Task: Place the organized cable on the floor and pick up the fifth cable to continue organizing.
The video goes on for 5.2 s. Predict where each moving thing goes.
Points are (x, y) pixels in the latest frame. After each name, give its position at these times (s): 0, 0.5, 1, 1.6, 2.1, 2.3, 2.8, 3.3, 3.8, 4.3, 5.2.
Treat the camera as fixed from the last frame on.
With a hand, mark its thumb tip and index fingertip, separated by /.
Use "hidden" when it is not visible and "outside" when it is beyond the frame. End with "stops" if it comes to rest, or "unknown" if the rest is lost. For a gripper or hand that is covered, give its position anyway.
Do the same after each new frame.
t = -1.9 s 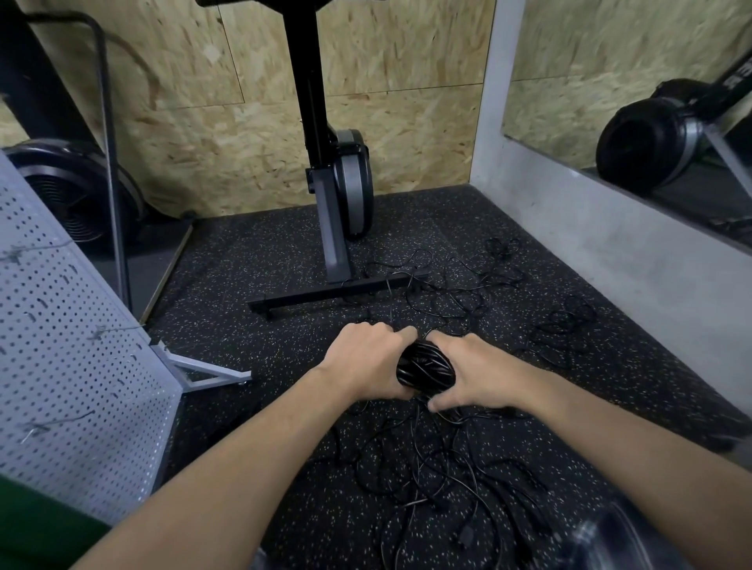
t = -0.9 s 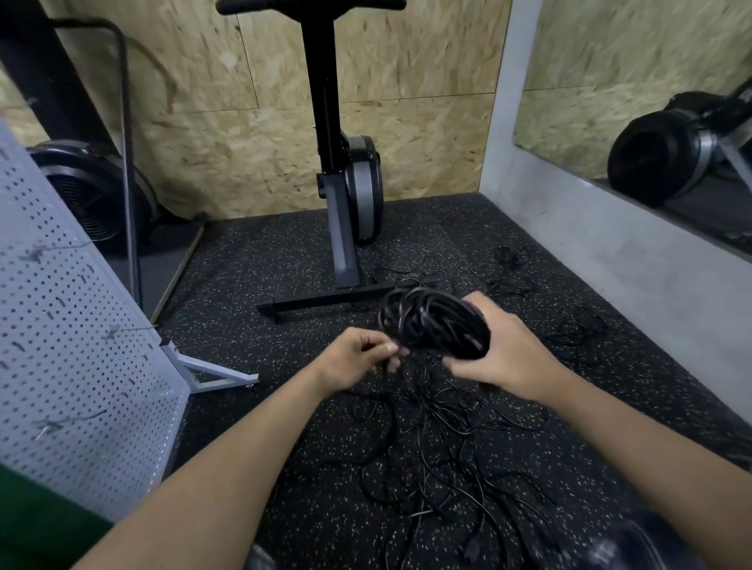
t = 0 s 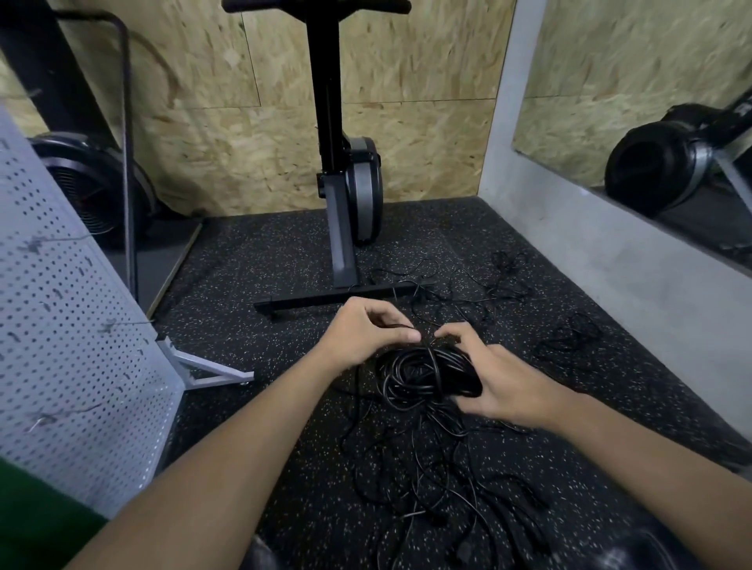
coiled black power cable bundle: (428, 375) (418, 382) (479, 300) (435, 377) (414, 376) (422, 363) (468, 325) (419, 385) (405, 383) (447, 318) (446, 313)
left hand: (421, 337)/(414, 331) (415, 337)/(419, 351) (421, 364)/(426, 371) (440, 329)/(431, 333) (416, 329)/(411, 333) (394, 333)/(399, 346) (434, 354)/(426, 371) (433, 350)/(399, 335) (403, 332)/(402, 339) (391, 354)/(409, 362) (440, 320)/(444, 315)
right hand: (451, 398)/(433, 339) (440, 402)/(412, 344) (479, 330)/(497, 282) (464, 391)/(441, 339) (445, 391)/(424, 320) (448, 381)/(431, 316) (478, 348)/(494, 301) (439, 398)/(424, 326) (435, 397)/(412, 337) (446, 348)/(454, 292) (465, 348)/(465, 290)

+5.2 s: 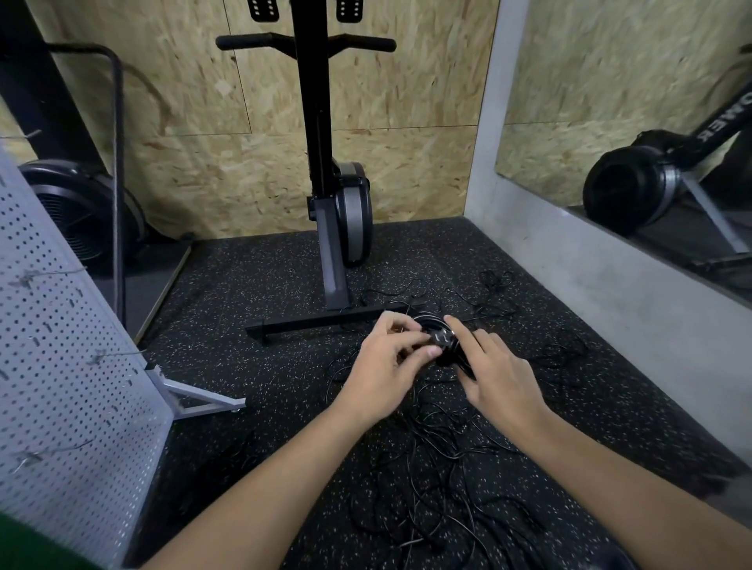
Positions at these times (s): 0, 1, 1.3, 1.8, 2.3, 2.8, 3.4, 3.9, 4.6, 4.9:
coiled black power cable bundle: (438, 340) (423, 328) (421, 327) (422, 328) (415, 343) (407, 353) (400, 358) (395, 366) (404, 364) (404, 366)
left hand: (433, 348)/(437, 343) (416, 325)/(402, 322) (409, 324)/(412, 334) (416, 346)/(411, 338) (405, 349)/(404, 351) (397, 342)/(396, 340) (401, 358)/(396, 331) (383, 359)/(377, 351) (395, 392)/(395, 346) (406, 389)/(394, 339)
right hand: (458, 373)/(456, 316) (449, 365)/(445, 305) (451, 364)/(443, 305) (453, 365)/(441, 311) (461, 373)/(431, 323) (448, 378)/(420, 331) (446, 376)/(411, 335) (436, 382)/(408, 337) (435, 388)/(421, 331) (435, 391)/(418, 336)

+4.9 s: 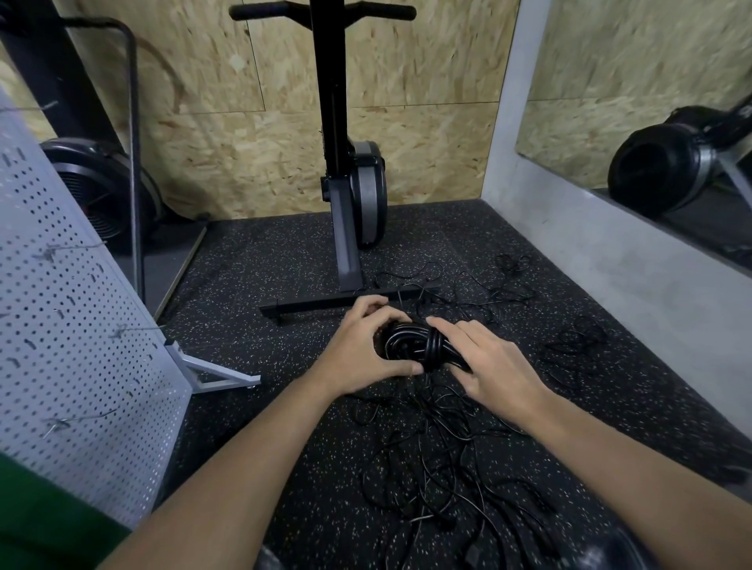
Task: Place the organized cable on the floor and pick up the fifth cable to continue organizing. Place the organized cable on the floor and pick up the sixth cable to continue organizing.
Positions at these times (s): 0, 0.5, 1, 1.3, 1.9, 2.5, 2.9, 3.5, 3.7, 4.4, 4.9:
coiled black power cable bundle: (421, 346) (419, 354) (425, 356) (416, 355) (342, 393) (249, 424) (256, 440) (261, 449) stops
long black power cable: hidden hidden hidden hidden hidden hidden hidden hidden hidden (465, 527) (478, 556)
left hand: (422, 369)/(411, 319) (414, 362)/(398, 332) (426, 385)/(421, 318) (415, 376)/(409, 321) (329, 428)/(331, 375) (237, 444)/(221, 420) (255, 463)/(241, 451) (284, 419)/(277, 393) (310, 400)/(306, 378) (444, 495)/(442, 486) outside/(474, 551)
right hand: (451, 372)/(435, 316) (440, 369)/(434, 313) (440, 374)/(434, 320) (429, 378)/(424, 330) (365, 405)/(352, 369) (290, 432)/(297, 383) (308, 445)/(309, 402) (317, 436)/(318, 394) (352, 420)/(352, 380) (501, 505)/(490, 476) outside/(483, 532)

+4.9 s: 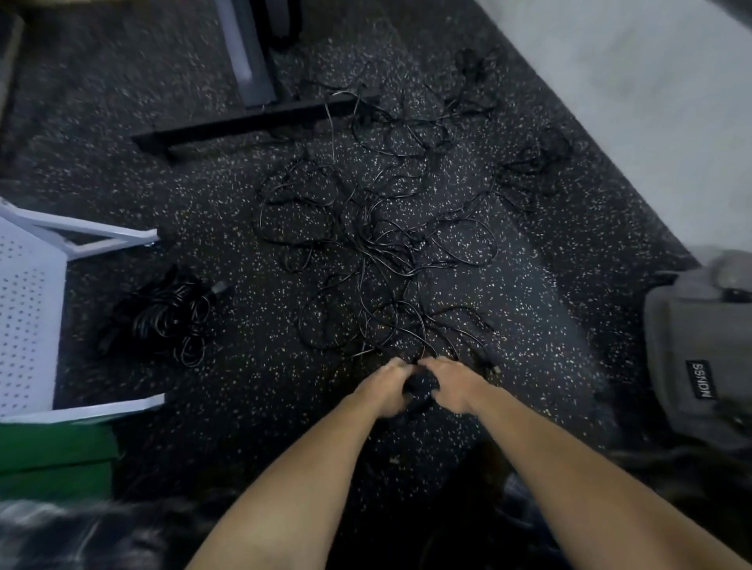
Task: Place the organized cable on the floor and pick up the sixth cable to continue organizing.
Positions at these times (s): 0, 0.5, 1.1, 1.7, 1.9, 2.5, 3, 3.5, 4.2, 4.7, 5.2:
long black power cable: (417, 378) (426, 380) (417, 313) (371, 71) outside (292, 78) (301, 70) (372, 19) (455, 48) (379, 116) (362, 127)
left hand: (407, 395)/(414, 374) (418, 395)/(420, 385) (405, 318)/(408, 301) (352, 99)/(347, 111) outside outside (203, 53)/(238, 63) (285, 56)/(374, 128) (367, 155)/(373, 162) (344, 100)/(344, 94) (345, 91)/(344, 93)
right hand: (438, 391)/(423, 357) (448, 372)/(438, 370) (444, 298)/(427, 302) outside (490, 8)/outside (316, 168)/(301, 114) (342, 93)/(333, 97) (408, 54)/(398, 82) (499, 51)/(478, 75) (412, 110)/(398, 143) (391, 164)/(405, 171)

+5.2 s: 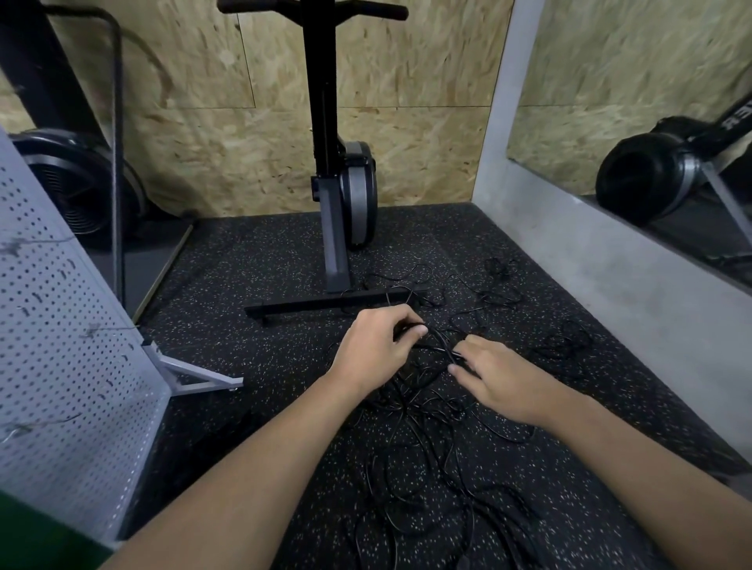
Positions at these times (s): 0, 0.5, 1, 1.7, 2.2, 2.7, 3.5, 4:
long black power cable: (432, 347) (429, 337) (421, 346) (413, 325) (417, 322) (448, 298) (444, 312) (433, 344)
left hand: (423, 325)/(422, 325) (417, 355)/(406, 322) (405, 359)/(397, 310) (385, 306)/(383, 280) (384, 298)/(391, 285) (425, 389)/(443, 363) (431, 329)/(431, 325) (427, 333)/(414, 322)
right hand: (448, 367)/(457, 370) (459, 342)/(463, 355) (446, 365)/(452, 378) (429, 354)/(420, 350) (426, 349)/(429, 362) (449, 313)/(440, 330) (468, 328)/(464, 322) (446, 379)/(464, 384)

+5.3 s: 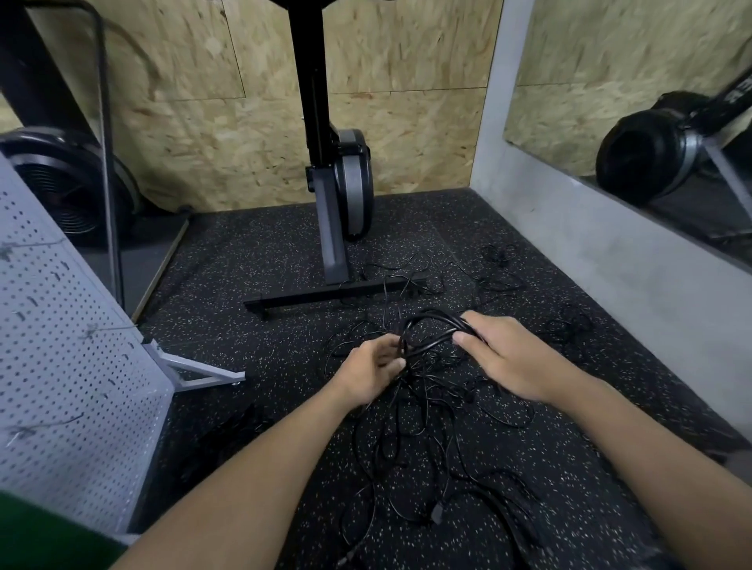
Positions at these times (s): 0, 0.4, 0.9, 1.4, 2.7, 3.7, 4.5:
long black power cable: (431, 335) (453, 278) (433, 291) (463, 262) (435, 332) (447, 282) (433, 304)
left hand: (400, 364)/(411, 353) (412, 292)/(423, 293) (421, 293)/(424, 295) (446, 367)/(458, 340) (419, 318)/(406, 312) (424, 294)/(428, 301) (404, 312)/(417, 320)
right hand: (455, 335)/(475, 352) (473, 293)/(473, 314) (447, 319)/(458, 332) (459, 286)/(452, 305) (450, 345)/(464, 359) (453, 303)/(447, 317) (443, 332)/(444, 336)

